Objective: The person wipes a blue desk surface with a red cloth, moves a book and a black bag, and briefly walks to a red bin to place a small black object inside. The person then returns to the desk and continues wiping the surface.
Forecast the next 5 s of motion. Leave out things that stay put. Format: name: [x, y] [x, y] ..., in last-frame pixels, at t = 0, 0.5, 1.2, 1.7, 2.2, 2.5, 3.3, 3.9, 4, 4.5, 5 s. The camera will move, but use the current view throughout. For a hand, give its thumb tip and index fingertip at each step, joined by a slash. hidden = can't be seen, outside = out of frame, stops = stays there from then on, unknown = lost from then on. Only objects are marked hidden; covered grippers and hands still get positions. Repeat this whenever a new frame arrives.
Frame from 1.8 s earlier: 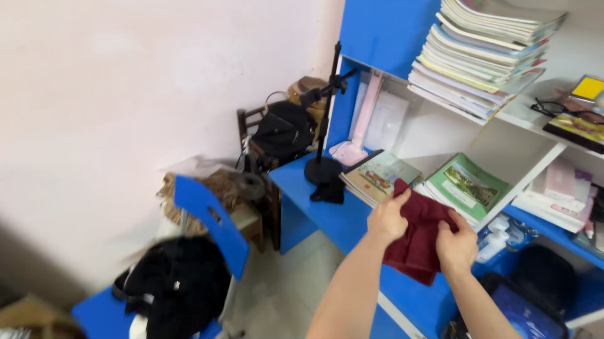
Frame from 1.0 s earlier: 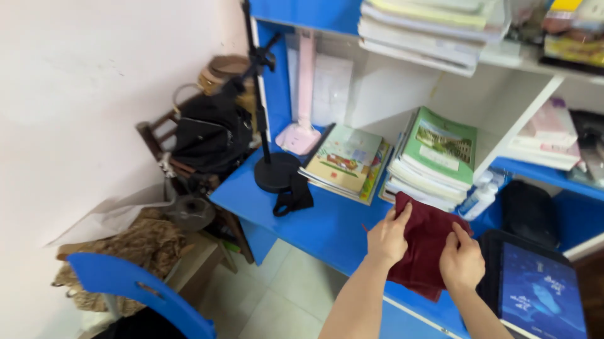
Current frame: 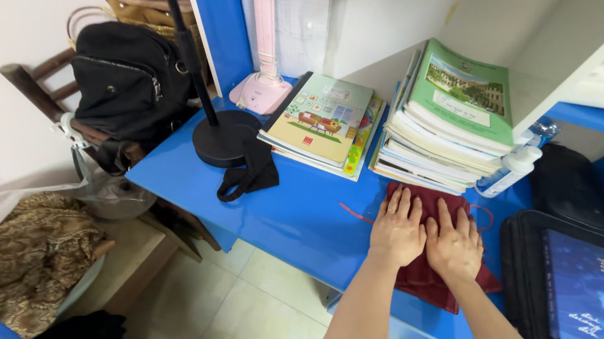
dark red cloth: [427, 248] [369, 227] [410, 233] [412, 253] [419, 234] [430, 249] stops
dark blue book: [578, 287] [578, 287] [578, 287] [578, 287] [578, 287] [578, 287] outside [599, 308] [590, 288] [488, 195] [514, 137]
left hand: [423, 225]/[418, 199] [360, 208]/[355, 184] [404, 214]/[402, 189] [409, 229]/[399, 205] [418, 208]/[407, 185] [466, 222]/[456, 197] [579, 303]/[535, 256] [551, 260]/[528, 249] [537, 239]/[513, 226] [444, 168]/[436, 165] [473, 117]/[470, 103]
right hand: [431, 220]/[443, 201] [365, 202]/[374, 182] [412, 209]/[425, 192] [411, 241]/[422, 214] [421, 214]/[429, 194] [466, 226]/[482, 201] [586, 299]/outside [603, 274]/outside [600, 261]/outside [519, 217]/[533, 188] [559, 150]/[571, 127]

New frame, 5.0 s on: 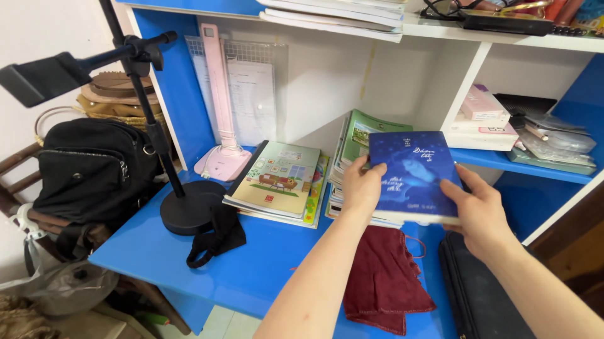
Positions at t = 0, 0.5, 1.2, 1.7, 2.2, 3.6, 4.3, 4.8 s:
dark red cloth: [382, 278] [382, 278] [382, 278] [382, 278] [373, 275] [368, 271] stops
dark blue book: [413, 176] [402, 167] [393, 150] stops
left hand: [383, 165]/[382, 155] [378, 159]/[366, 154] [395, 166]/[362, 142] [390, 178]/[375, 148] [382, 258]/[375, 237] [485, 229]/[452, 208] [481, 217]/[448, 218] [483, 203]/[453, 206]
right hand: [443, 181]/[449, 164] [427, 167]/[438, 162] [405, 175]/[413, 163] [410, 191]/[434, 171] [384, 253]/[395, 241] [501, 230]/[508, 229] [473, 220]/[498, 231] [487, 206]/[498, 220]

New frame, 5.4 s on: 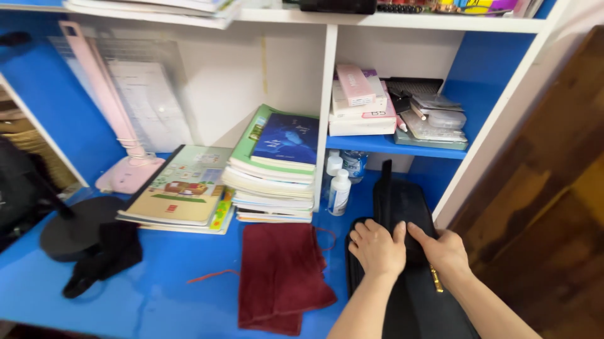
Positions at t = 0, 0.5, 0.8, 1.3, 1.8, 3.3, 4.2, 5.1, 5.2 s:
large black zippered case: [408, 292] [408, 292] [408, 292] [408, 292] [400, 292] [388, 224] [384, 226] [390, 226] [394, 226]
small black pouch: [406, 217] [410, 264] [409, 268] [411, 276] [413, 274] [395, 197] [388, 197] stops
left hand: [401, 222]/[371, 227] [404, 271]/[371, 273] [404, 291]/[374, 290] [430, 336]/[380, 276] outside/[390, 276] [380, 257]/[382, 202] [444, 244]/[425, 198] [400, 224]/[392, 194] [386, 234]/[377, 199]
right hand: [409, 225]/[420, 239] [411, 279]/[433, 285] [413, 290]/[445, 291] [411, 300]/[456, 297] [409, 298]/[452, 298] [398, 222]/[421, 219] [424, 201]/[427, 205] [403, 200]/[412, 194] [384, 207]/[395, 193]

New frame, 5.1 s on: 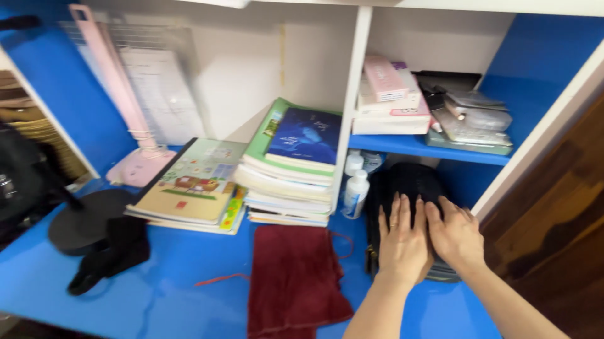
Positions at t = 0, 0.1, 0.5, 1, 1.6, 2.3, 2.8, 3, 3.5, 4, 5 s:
dark red cloth: [294, 281] [294, 281] [294, 281] [297, 282] [340, 307] outside outside outside [295, 308] [236, 273] [213, 283]
small black pouch: [415, 198] [413, 199] [417, 213] stops
black face mask: [115, 251] [115, 251] [115, 251] [115, 251] [115, 251] [115, 251] [115, 251] [115, 251] [115, 251] [115, 251] [133, 231]
left hand: [426, 232]/[420, 198] [410, 241]/[402, 203] [320, 261]/[314, 231] [302, 279]/[290, 243] [336, 305]/[333, 274] outside/[446, 319] [421, 338]/[420, 311] [369, 329]/[376, 301] [285, 294]/[296, 270] [231, 267]/[240, 243] [147, 256]/[149, 236]
right hand: [430, 204]/[439, 198] [408, 211]/[420, 196] [329, 244]/[335, 221] [299, 266]/[296, 241] [350, 293]/[341, 267] outside/[450, 311] [422, 337]/[427, 310] [368, 329]/[383, 297] [289, 294]/[306, 267] [241, 263]/[253, 236] [175, 247]/[177, 229]

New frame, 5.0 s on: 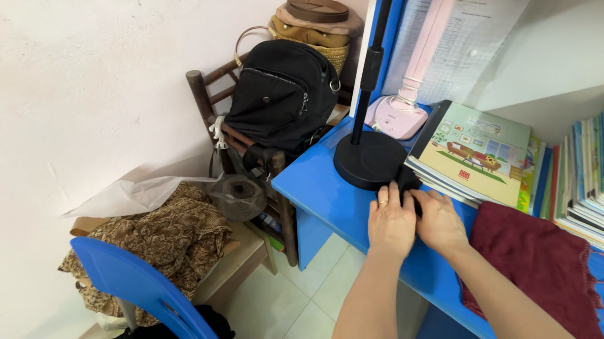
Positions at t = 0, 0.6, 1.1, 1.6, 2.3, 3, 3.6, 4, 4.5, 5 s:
black face mask: [409, 186] [480, 214] outside hidden hidden hidden hidden hidden hidden hidden
left hand: [403, 213]/[407, 193] [469, 224]/[463, 203] outside outside unknown
right hand: [410, 211]/[411, 193] [473, 219]/[477, 212] outside outside unknown

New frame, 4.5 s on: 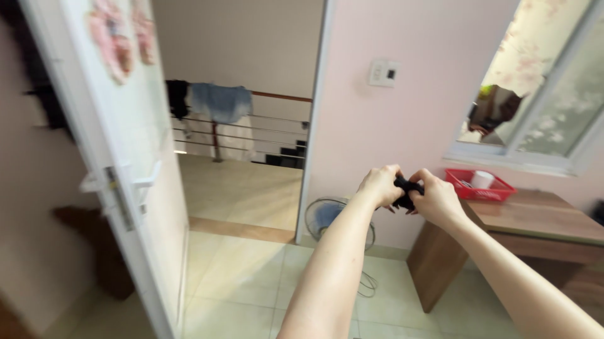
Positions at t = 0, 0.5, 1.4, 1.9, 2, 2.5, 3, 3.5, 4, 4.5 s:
black face mask: [406, 192] [430, 154] [447, 137] [449, 131] [451, 132] [469, 130] [487, 153] [484, 170] [471, 165] [471, 165]
left hand: [402, 193]/[406, 184] [432, 168]/[435, 158] [449, 152]/[453, 146] [452, 146]/[459, 141] [454, 147]/[461, 143] [471, 147]/[478, 144] [485, 170]/[489, 167] [485, 186]/[485, 182] [470, 170]/[470, 161] [420, 140]/[422, 128]
right hand: [410, 195]/[409, 183] [439, 173]/[442, 163] [458, 155]/[460, 149] [460, 151]/[463, 145] [464, 152]/[466, 148] [484, 149]/[480, 145] [493, 171]/[495, 169] [482, 188]/[488, 182] [467, 168]/[475, 156] [420, 144]/[426, 130]

